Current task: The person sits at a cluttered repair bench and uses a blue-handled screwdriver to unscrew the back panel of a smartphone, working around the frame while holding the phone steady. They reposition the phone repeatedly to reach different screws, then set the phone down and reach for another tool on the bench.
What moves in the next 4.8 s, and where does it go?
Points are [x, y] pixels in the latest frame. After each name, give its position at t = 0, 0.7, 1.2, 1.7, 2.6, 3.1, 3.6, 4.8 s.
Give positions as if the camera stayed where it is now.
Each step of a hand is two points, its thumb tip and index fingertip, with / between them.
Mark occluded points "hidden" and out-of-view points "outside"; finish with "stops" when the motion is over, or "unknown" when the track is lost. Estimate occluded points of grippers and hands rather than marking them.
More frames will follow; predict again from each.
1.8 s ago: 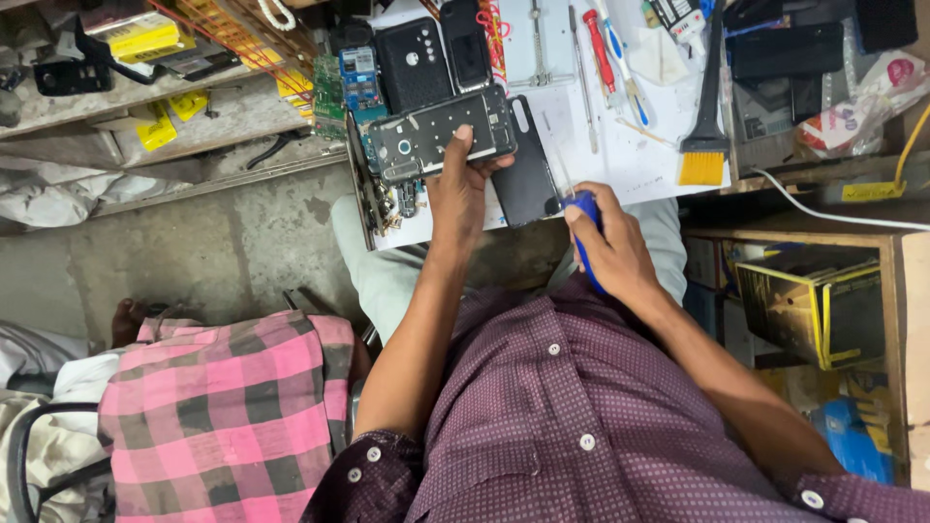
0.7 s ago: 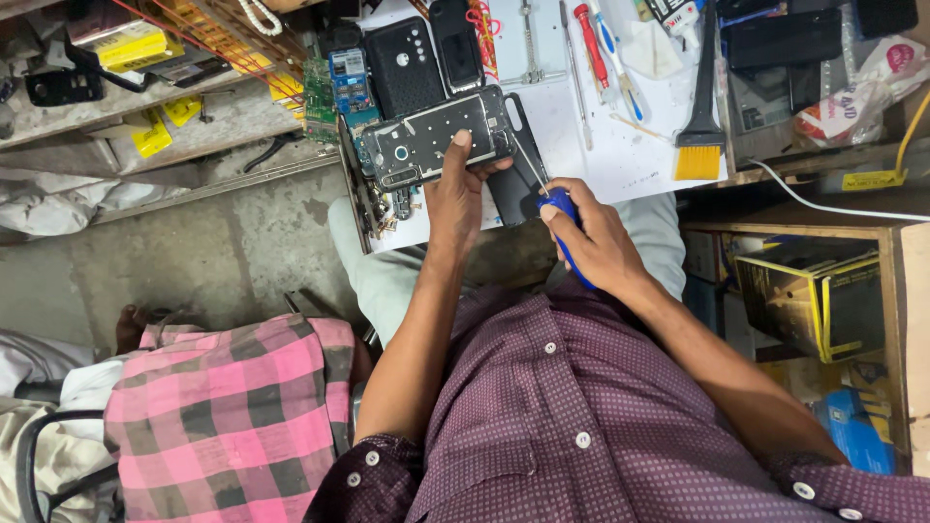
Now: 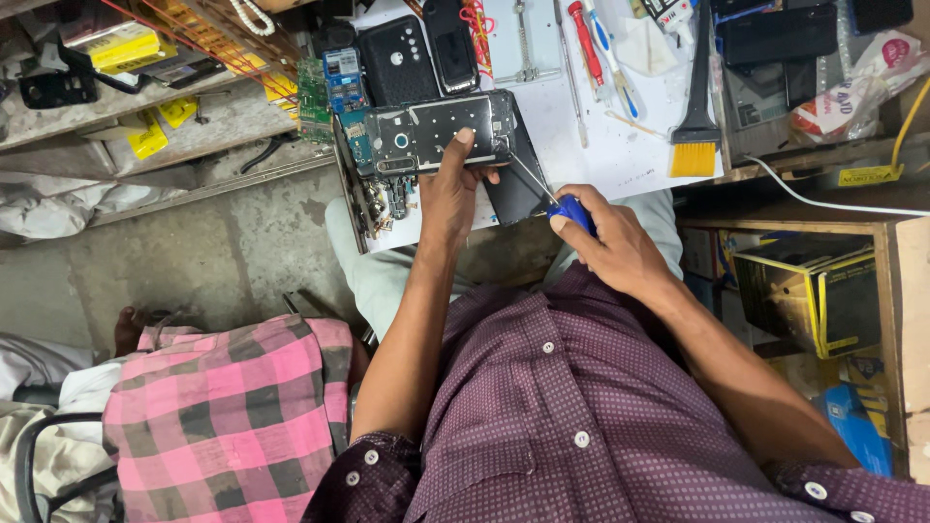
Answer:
black smartphone with back cover removed: [440, 134] [443, 137] [439, 137] [441, 138] [441, 138] [440, 141] [432, 139] [502, 159]
blue-handled screwdriver: [571, 214] [574, 217] [575, 212] [575, 204] [579, 199] [575, 203] [580, 198] [588, 205]
left hand: [465, 133]/[473, 125] [469, 137]/[476, 128] [466, 138]/[473, 130] [467, 139]/[472, 131] [467, 139]/[472, 129] [465, 143]/[470, 134] [457, 141]/[462, 129] [496, 184]/[471, 180]
right hand: [557, 221]/[561, 200] [559, 222]/[557, 204] [563, 218]/[563, 200] [562, 207]/[562, 190] [566, 203]/[565, 188] [563, 207]/[561, 191] [568, 199]/[563, 185] [573, 197]/[565, 181]

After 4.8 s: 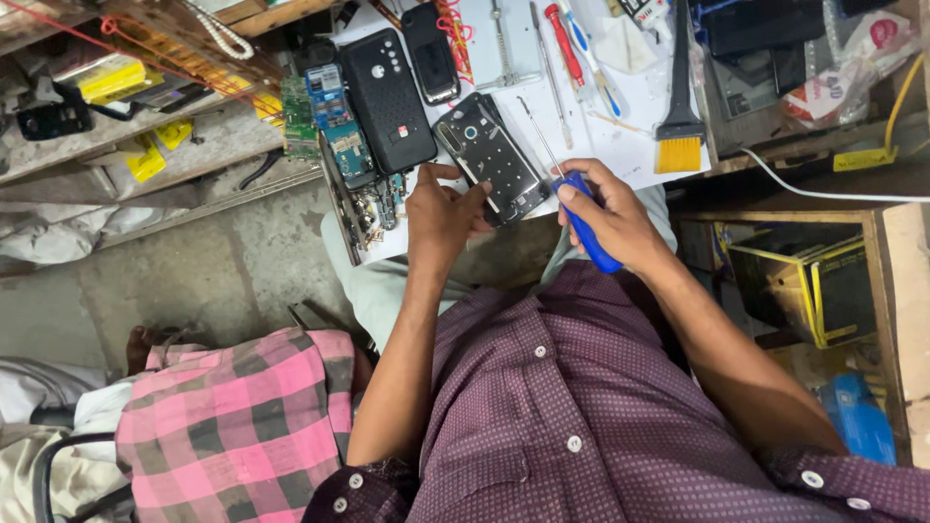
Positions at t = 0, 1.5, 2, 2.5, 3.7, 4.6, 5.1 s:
black smartphone with back cover removed: [490, 158] [482, 161] [482, 161] [482, 161] [446, 164] [423, 142] [427, 142]
blue-handled screwdriver: [578, 199] [521, 235] [531, 231] [556, 193] [578, 234] [551, 260] [558, 241]
left hand: [485, 183]/[461, 181] [380, 145]/[381, 151] [177, 199]/[136, 192] [468, 210]/[440, 180] [453, 150]/[431, 119] [420, 139]/[399, 116] [412, 143]/[416, 113]
right hand: [563, 193]/[554, 176] [507, 254]/[518, 208] [515, 243]/[517, 209] [524, 203]/[541, 171] [571, 227]/[556, 208] [534, 268]/[539, 248] [543, 243]/[539, 224]

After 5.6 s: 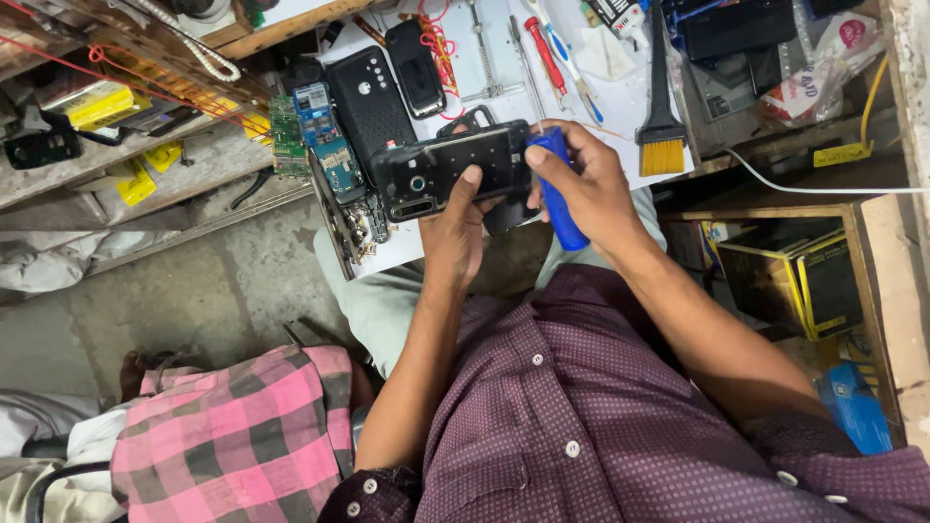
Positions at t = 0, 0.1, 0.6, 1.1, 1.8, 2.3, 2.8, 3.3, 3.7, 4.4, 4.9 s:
black smartphone with back cover removed: [455, 170] [447, 168] [418, 153] [419, 155] [420, 155] [424, 156] stops
blue-handled screwdriver: [552, 163] [571, 170] [577, 242] [567, 243] [568, 240] [568, 237] [570, 238] [571, 237] [575, 235] [573, 241] [577, 234]
left hand: [473, 171]/[456, 130] [464, 168]/[445, 129] [435, 159]/[438, 158] [437, 162]/[444, 164] [438, 163]/[445, 166] [442, 164]/[446, 162] stops
right hand: [534, 154]/[535, 134] [546, 170]/[555, 145] [558, 256]/[573, 219] [546, 256]/[561, 218] [549, 255]/[564, 214] [551, 251]/[565, 212] [554, 252]/[567, 212] [555, 253]/[568, 213] stops

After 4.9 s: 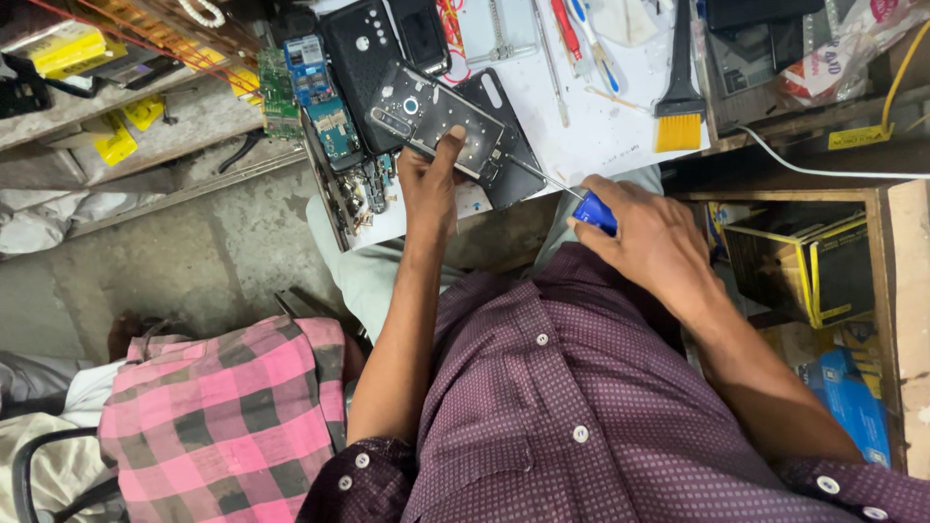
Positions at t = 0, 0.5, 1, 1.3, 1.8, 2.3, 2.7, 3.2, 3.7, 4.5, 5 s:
black smartphone with back cover removed: [437, 123] [437, 123] [434, 123] [438, 124] [435, 124] [435, 126] [433, 127] [434, 127] [440, 130] [427, 99] [449, 113]
blue-handled screwdriver: [593, 212] [595, 204] [600, 203] [596, 202] [593, 197] [588, 196] [588, 196] [583, 200] [593, 185] [585, 203] [553, 230]
left hand: [457, 132]/[461, 132] [458, 132]/[460, 126] [454, 130]/[458, 126] [456, 133]/[460, 126] [454, 130]/[456, 122] [452, 132]/[452, 123] [450, 132]/[452, 124] [450, 132]/[452, 124] [447, 136]/[448, 124] [437, 128]/[415, 86] [443, 122]/[427, 76]
right hand: [576, 230]/[589, 184] [580, 220]/[592, 173] [580, 220]/[595, 173] [577, 216]/[593, 172] [573, 211]/[589, 168] [567, 211]/[584, 167] [567, 212]/[582, 167] [560, 214]/[573, 172] [566, 196]/[584, 161] [564, 219]/[569, 185] [539, 247]/[543, 200]

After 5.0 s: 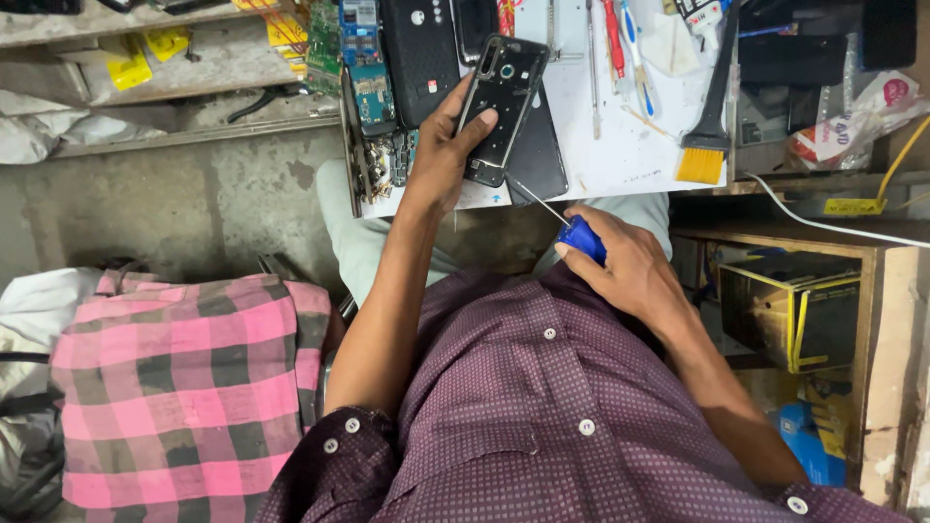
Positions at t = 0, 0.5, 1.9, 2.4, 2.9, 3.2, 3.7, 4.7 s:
right hand: [563, 252]/[574, 209] [571, 257]/[581, 210] [546, 261]/[557, 212] [552, 253]/[563, 208] [549, 257]/[562, 213] [548, 258]/[560, 214] [549, 259]/[560, 219] [551, 251]/[559, 209]

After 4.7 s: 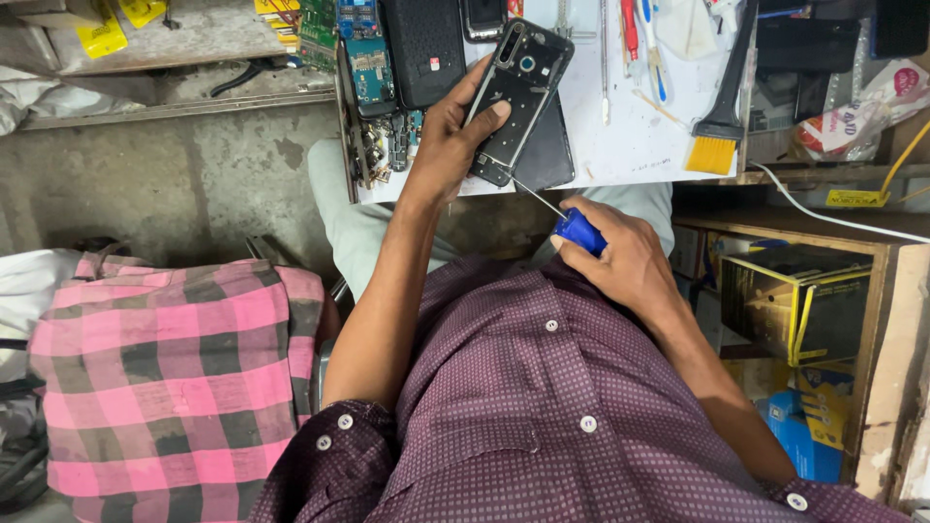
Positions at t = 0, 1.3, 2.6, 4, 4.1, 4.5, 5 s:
black smartphone with back cover removed: [517, 102] [491, 78] [478, 76] [487, 81] stops
blue-handled screwdriver: [578, 231] [605, 208] [593, 214] stops
left hand: [506, 109]/[496, 57] [492, 96]/[483, 57] [489, 108]/[469, 73] stops
right hand: [559, 246]/[568, 202] [587, 215]/[599, 179] [575, 222]/[587, 196] [562, 229]/[577, 205] [564, 228]/[576, 205] [563, 231]/[573, 208] [565, 224]/[576, 202]

